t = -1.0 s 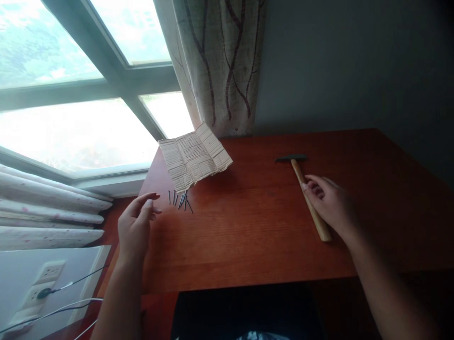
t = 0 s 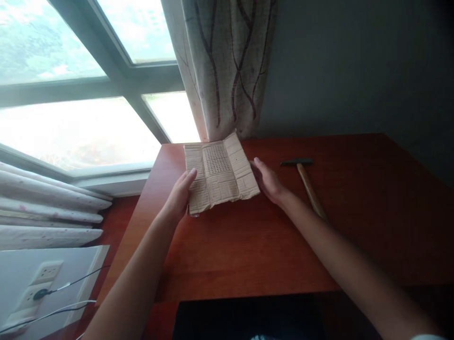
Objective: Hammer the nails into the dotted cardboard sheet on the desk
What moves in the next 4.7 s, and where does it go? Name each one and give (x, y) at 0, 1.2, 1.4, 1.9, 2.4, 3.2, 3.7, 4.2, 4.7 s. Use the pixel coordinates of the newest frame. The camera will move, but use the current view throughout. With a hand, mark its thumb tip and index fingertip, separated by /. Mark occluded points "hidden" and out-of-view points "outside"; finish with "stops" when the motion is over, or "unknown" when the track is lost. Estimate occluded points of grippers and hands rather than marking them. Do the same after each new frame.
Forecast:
dotted cardboard sheet: (220, 174) (259, 194) (259, 193) (261, 200) (261, 203) (258, 198) (261, 200) stops
left hand: (195, 169)/(205, 171) (227, 189)/(227, 181) (230, 190)/(229, 181) (230, 199)/(229, 189) (221, 198)/(216, 183) (253, 228)/(261, 213) (251, 229)/(261, 211) (253, 231)/(263, 213) (255, 231)/(263, 214)
right hand: (255, 158)/(236, 166) (288, 181)/(279, 173) (289, 180)/(279, 173) (292, 192)/(285, 180) (298, 193)/(292, 180) (278, 219)/(266, 208) (297, 202)/(296, 183) (297, 203)/(291, 188) (294, 202)/(289, 189)

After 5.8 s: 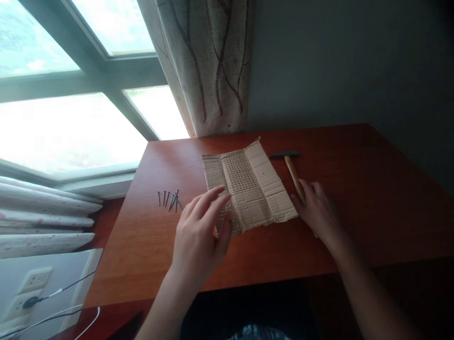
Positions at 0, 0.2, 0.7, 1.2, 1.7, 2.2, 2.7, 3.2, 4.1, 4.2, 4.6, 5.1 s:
wooden-handled hammer: (297, 182) (295, 179) (291, 171) stops
dark metal nail: (180, 206) (180, 206) (180, 206) (182, 205) (188, 204) (182, 196) (253, 177) (258, 177) stops
left hand: (227, 214)/(232, 198) (194, 209)/(197, 200) (171, 209)/(169, 210) (185, 207)/(179, 213) (185, 207)/(183, 212) (181, 201)/(181, 199) (253, 183)/(252, 181) (254, 181)/(257, 182) stops
right hand: (295, 194)/(299, 180) (296, 190)/(296, 176) (289, 177)/(290, 164) (290, 178)/(291, 165) (290, 178)/(290, 165) (291, 178)/(290, 165) (291, 178)/(290, 165) (291, 178)/(291, 165) (291, 178)/(291, 165) (291, 178)/(291, 164) (291, 178)/(291, 165) (294, 175)/(294, 174)

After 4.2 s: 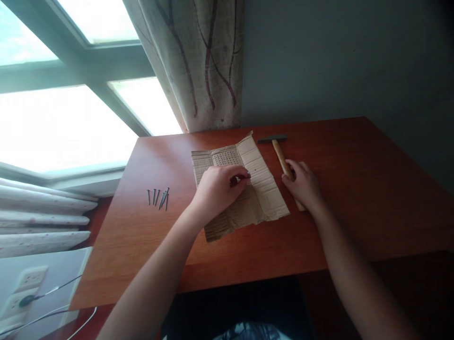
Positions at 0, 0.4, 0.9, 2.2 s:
wooden-handled hammer: (285, 167) (285, 167) (288, 167) (309, 183)
right hand: (285, 175)/(285, 161) (285, 175)/(285, 161) (288, 171)/(288, 170) (332, 217)/(336, 220)

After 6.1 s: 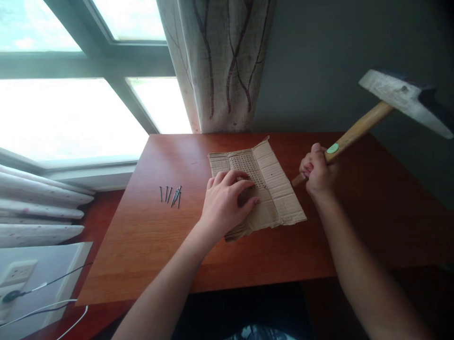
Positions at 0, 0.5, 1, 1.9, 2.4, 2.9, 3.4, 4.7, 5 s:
wooden-handled hammer: (348, 139) (335, 142) (336, 142) (329, 145) (326, 147) (326, 147) (323, 147) (327, 145) (327, 145)
bunch of dark nails: (171, 195) (171, 195) (172, 194) (192, 192) (194, 192) (194, 192) (194, 190) (194, 194) (195, 194)
left hand: (254, 197)/(253, 188) (244, 188)/(245, 176) (180, 196)/(161, 191) (192, 195)/(190, 195) (192, 197)/(188, 200) (192, 195)/(188, 198) (190, 192)/(189, 194) (190, 202)/(188, 204) (194, 198)/(192, 200)
right hand: (315, 143)/(317, 167) (304, 149)/(304, 170) (305, 150)/(304, 169) (300, 152)/(301, 170) stops

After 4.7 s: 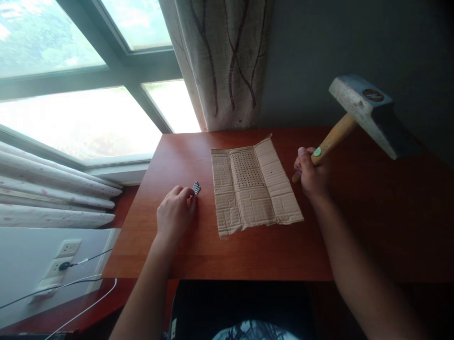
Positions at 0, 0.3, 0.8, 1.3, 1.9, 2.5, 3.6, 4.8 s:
wooden-handled hammer: (331, 141) (330, 141) (331, 141) (331, 141) (328, 140) (330, 139) (318, 133) (320, 175)
dark metal nail: hidden hidden hidden (203, 198) (260, 175) (260, 176) stops
left hand: (194, 196)/(193, 198) (198, 193)/(196, 195) (198, 192)/(196, 197) (201, 203)/(200, 203) (258, 180)/(258, 179) (255, 179)/(258, 179) (256, 183)/(258, 183) (257, 182)/(261, 182)
right hand: (301, 148)/(304, 168) (300, 148)/(303, 167) (301, 148)/(304, 167) (301, 148)/(304, 167) (300, 148)/(303, 167) (301, 147)/(303, 167) (304, 153)/(309, 163) (329, 196)/(364, 210)

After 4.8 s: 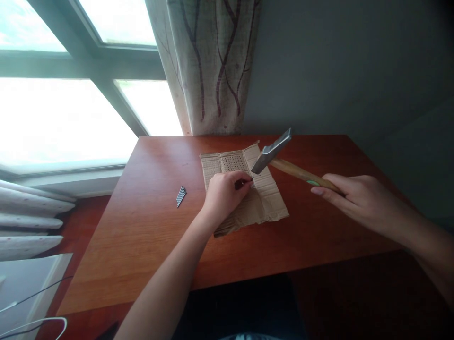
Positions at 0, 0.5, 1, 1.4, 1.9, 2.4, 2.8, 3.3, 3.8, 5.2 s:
wooden-handled hammer: (302, 175) (297, 183) (302, 180) (299, 181) (292, 184) (294, 184) (289, 188) (327, 166) (330, 141) (327, 148)
left hand: (247, 185)/(251, 185) (247, 185)/(251, 186) (246, 186)/(248, 182) (242, 194)/(244, 185) (241, 194)/(243, 186) (241, 194)/(243, 186) (241, 194)/(243, 186) (241, 194)/(243, 186) (241, 193)/(243, 186) (185, 196)/(182, 198)
right hand: (310, 191)/(335, 201) (310, 197)/(332, 205) (311, 196)/(335, 206) (309, 197)/(331, 207) (303, 198)/(326, 207) (302, 200)/(322, 209) (300, 203)/(320, 211) (315, 183)/(322, 191) (306, 145)/(303, 166) (298, 151)/(300, 171)

